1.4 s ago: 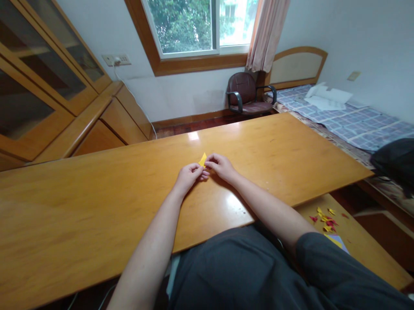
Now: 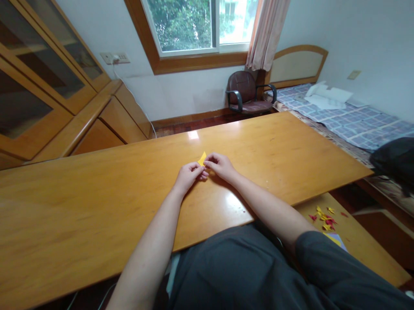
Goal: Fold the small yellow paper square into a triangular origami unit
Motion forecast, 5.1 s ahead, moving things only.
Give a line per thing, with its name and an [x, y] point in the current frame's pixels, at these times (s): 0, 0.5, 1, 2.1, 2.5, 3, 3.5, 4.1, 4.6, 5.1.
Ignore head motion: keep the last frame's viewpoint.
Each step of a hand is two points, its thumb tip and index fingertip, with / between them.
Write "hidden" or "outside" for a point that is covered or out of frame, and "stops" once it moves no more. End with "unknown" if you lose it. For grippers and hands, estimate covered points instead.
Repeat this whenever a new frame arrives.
right hand: [205, 163]/[206, 164] [205, 164]/[205, 164] [205, 162]/[208, 160] [206, 161]/[208, 154] [208, 160]/[211, 153] [206, 162]/[207, 154] [206, 162]/[208, 153] [205, 162]/[207, 155] [207, 161]/[207, 154] [205, 163]/[207, 151]

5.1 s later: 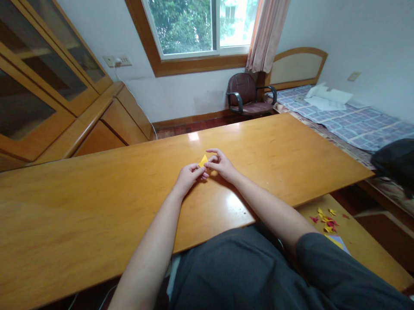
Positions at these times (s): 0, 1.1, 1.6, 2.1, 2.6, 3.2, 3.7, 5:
left hand: [208, 168]/[203, 173] [203, 165]/[201, 168] [201, 164]/[199, 166] [197, 163]/[197, 165] [200, 164]/[199, 166] [201, 166]/[199, 169] [201, 165]/[201, 168] [199, 163]/[200, 165]
right hand: [205, 165]/[208, 152] [206, 165]/[206, 158] [204, 166]/[206, 167] [203, 169]/[205, 170] [204, 168]/[206, 170] [205, 165]/[206, 165] [206, 165]/[203, 163] [207, 166]/[203, 165]

